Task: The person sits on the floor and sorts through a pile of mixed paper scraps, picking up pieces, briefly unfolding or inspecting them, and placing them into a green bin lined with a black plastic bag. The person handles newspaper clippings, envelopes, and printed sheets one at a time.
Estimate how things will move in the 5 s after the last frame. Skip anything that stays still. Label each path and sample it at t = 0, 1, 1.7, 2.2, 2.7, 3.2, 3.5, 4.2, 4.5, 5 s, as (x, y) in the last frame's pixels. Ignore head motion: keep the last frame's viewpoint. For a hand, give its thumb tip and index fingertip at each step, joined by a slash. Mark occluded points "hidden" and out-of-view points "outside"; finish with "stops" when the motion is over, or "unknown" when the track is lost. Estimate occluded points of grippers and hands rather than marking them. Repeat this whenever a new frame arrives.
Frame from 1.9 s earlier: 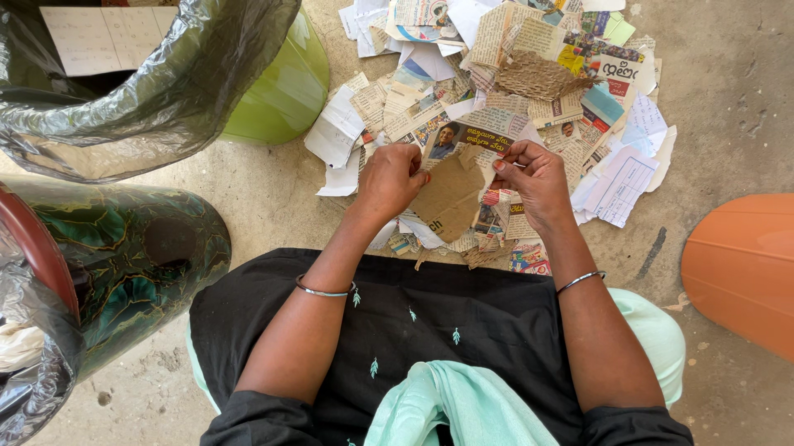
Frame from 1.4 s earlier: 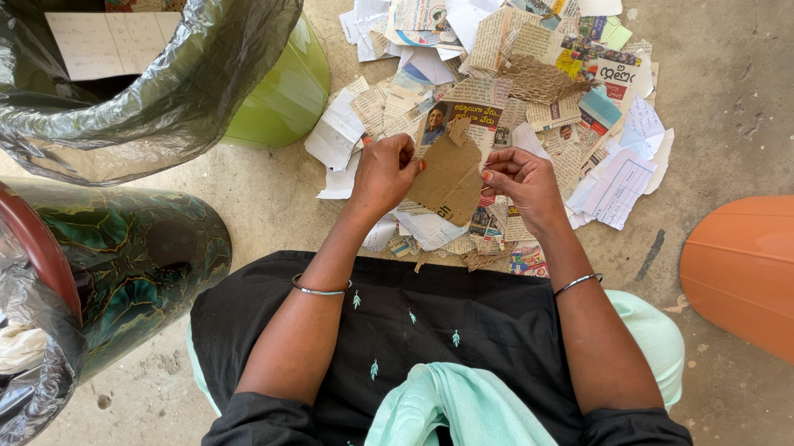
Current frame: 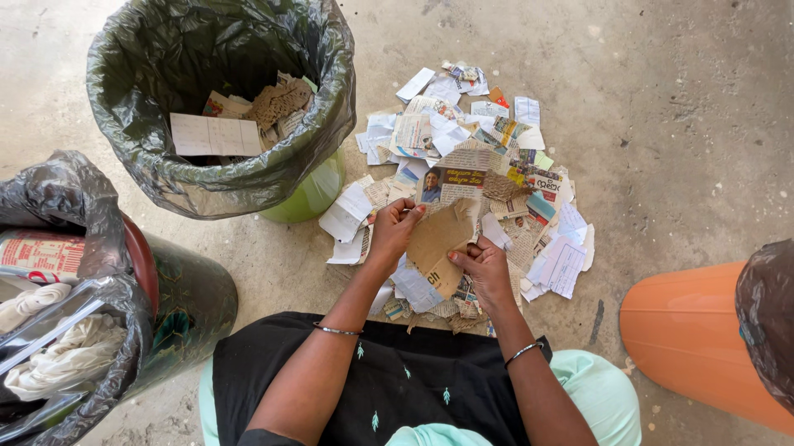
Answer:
yellow-headline newspaper clipping with cardboard scrap: (449, 217) (453, 223) (466, 197) (245, 74) (246, 128) stops
white paper slip with dark stripe: hidden hidden hidden hidden hidden (423, 248) (438, 246) (447, 257) (458, 256) (442, 252)
white lined paper piece: (417, 287) (417, 287) (417, 287) (417, 287) (417, 287) (417, 287) (426, 293) (438, 276) (434, 246) (429, 241)
left hand: (423, 208)/(424, 212) (425, 209)/(420, 217) (426, 191)/(423, 189) (242, 101)/(152, 55) (421, 213)/(412, 197) (415, 250)/(409, 239) (415, 277)/(403, 257) (418, 276)/(415, 264) (424, 241)/(416, 240) (431, 247)/(429, 222)
right hand: (450, 255)/(454, 240) (483, 237)/(481, 221) (477, 199)/(482, 180) (271, 43)/(269, 5) (452, 246)/(459, 228) (446, 249)/(446, 239) (465, 241)/(462, 232) (474, 243)/(468, 235) (481, 236)/(473, 232) (464, 248)/(470, 231)

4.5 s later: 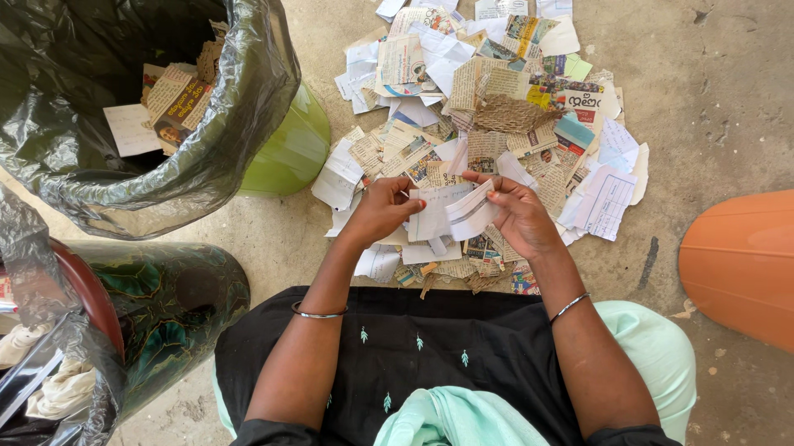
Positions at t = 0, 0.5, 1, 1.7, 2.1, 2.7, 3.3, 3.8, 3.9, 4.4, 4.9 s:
white paper slip with dark stripe: (473, 211) (454, 206) (371, 115) (208, 114) stops
white lined paper piece: (434, 212) (427, 206) (321, 132) hidden hidden hidden hidden hidden hidden hidden hidden
newspaper clipping with small colour photos: (422, 174) (422, 174) (422, 174) (422, 174) (422, 174) (456, 172) (452, 175) (465, 163) (460, 161) (448, 177) (446, 182)
left hand: (424, 204)/(417, 203) (432, 211)/(428, 181) (285, 138)/(270, 114) (261, 144)/(241, 120) (410, 211)/(388, 156) (428, 185)/(421, 136) (391, 203)/(382, 162) (414, 190)/(396, 168) (425, 200)/(401, 178) (415, 198)/(400, 169) (422, 198)/(413, 181)
right hand: (491, 193)/(481, 188) (474, 206)/(481, 184) (390, 117)/(397, 95) (348, 113)/(349, 70) (444, 229)/(459, 190) (484, 195)/(477, 180) (467, 215)/(474, 183) (485, 193)/(480, 185) (487, 190)/(483, 180) (473, 194)/(484, 166) (466, 201)/(474, 169)

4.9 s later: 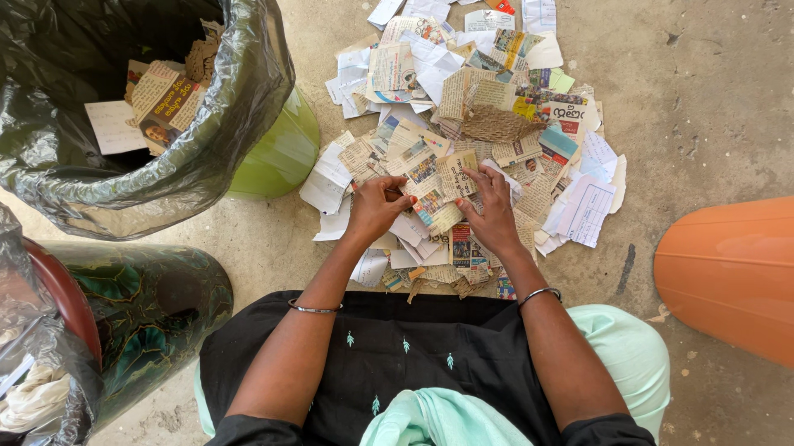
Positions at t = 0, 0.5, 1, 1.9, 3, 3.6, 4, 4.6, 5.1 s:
newspaper clipping with small colour photos: (438, 185) (435, 201) (426, 201) (422, 214) (431, 194) (374, 67) (103, 12) (200, 111) (200, 111)
bunch of cream newspaper and white scraps: hidden (417, 154) (417, 154) (417, 154) (417, 154) (417, 154) (417, 154) (417, 154) (437, 186)
left hand: (414, 199)/(404, 182) (403, 206)/(407, 189) (412, 190)/(405, 194) (398, 214)/(406, 158) (400, 206)/(403, 151) (269, 160)/(207, 111) (0, 145)/outside (412, 211)/(395, 167) (420, 211)/(422, 193)
right hand: (457, 202)/(465, 170) (442, 220)/(455, 180) (440, 210)/(433, 204) (456, 210)/(452, 198) (453, 207)/(453, 194) (374, 92)/(380, 57) outside (474, 217)/(482, 193) (469, 203)/(472, 178)

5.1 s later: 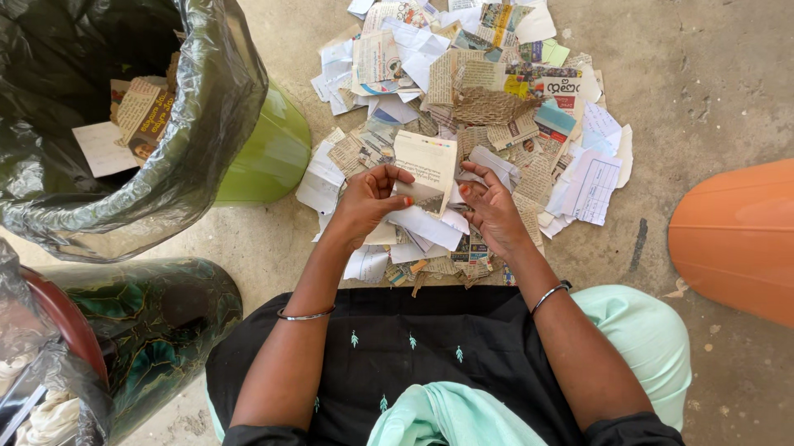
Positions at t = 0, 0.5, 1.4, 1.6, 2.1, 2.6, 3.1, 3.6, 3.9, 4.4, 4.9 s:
bunch of cream newspaper and white scraps: (424, 176) (422, 190) (452, 215) (440, 214) (435, 219) (434, 225) (438, 217) (440, 190) (384, 123) outside (137, 120)
left hand: (410, 203)/(411, 184) (430, 234)/(404, 181) (414, 242)/(429, 232) (426, 247)/(414, 206) (417, 225)/(393, 171) (418, 192)/(413, 191) (421, 202)/(411, 193) (422, 198)/(397, 128) (328, 150)/(248, 59) (12, 131)/outside (365, 176)/(353, 145)
right hand: (461, 190)/(464, 164) (455, 200)/(449, 185) (493, 175)/(474, 176) (460, 199)/(469, 177) (456, 209)/(457, 182) (457, 215)/(452, 197) (460, 204)/(458, 186) (449, 197)/(449, 176) (393, 140)/(391, 106) outside (433, 186)/(437, 157)

